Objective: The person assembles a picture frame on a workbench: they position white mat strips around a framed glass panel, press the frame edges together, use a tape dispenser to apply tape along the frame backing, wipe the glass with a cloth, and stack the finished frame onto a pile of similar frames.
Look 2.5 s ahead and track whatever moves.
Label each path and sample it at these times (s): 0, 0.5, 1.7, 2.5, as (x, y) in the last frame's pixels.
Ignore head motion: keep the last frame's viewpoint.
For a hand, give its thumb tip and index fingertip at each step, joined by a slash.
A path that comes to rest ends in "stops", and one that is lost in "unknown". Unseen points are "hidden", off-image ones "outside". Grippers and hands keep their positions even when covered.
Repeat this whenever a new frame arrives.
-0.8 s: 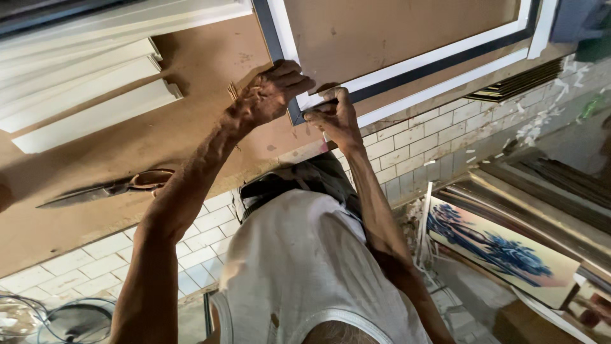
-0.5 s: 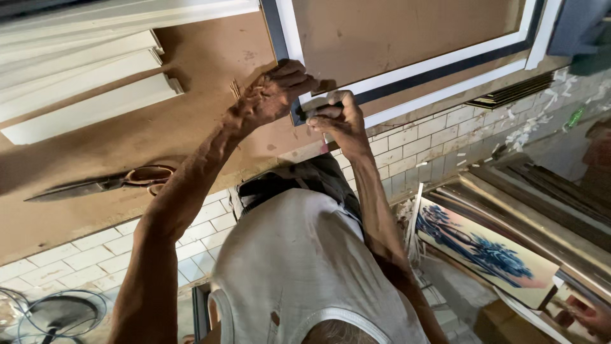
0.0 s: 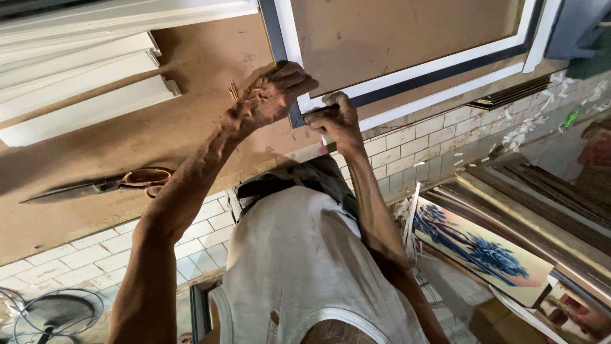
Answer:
left hand: (282, 96)/(302, 87) (309, 107)/(312, 88) (311, 96)/(306, 95) (309, 113)/(311, 98)
right hand: (315, 116)/(327, 103) (311, 116)/(325, 100) (321, 128)/(331, 113) (347, 157)/(349, 151)

